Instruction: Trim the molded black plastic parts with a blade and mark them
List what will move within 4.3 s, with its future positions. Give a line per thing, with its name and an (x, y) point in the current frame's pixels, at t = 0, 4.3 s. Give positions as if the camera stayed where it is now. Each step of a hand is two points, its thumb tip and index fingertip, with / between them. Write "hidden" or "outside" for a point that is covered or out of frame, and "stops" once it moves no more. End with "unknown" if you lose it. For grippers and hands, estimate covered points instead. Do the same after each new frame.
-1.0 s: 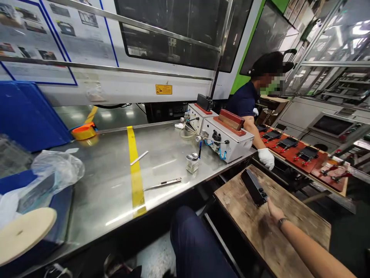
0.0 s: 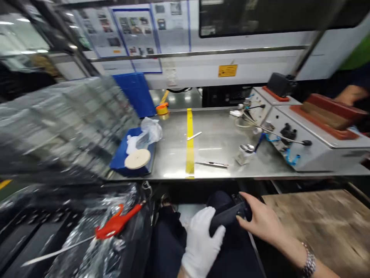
black molded plastic part: (230, 215) (178, 274)
metal utility knife: (214, 164) (203, 214)
left hand: (219, 227)/(213, 210) (153, 258)/(173, 232)
right hand: (241, 216)/(239, 194) (193, 232)/(195, 224)

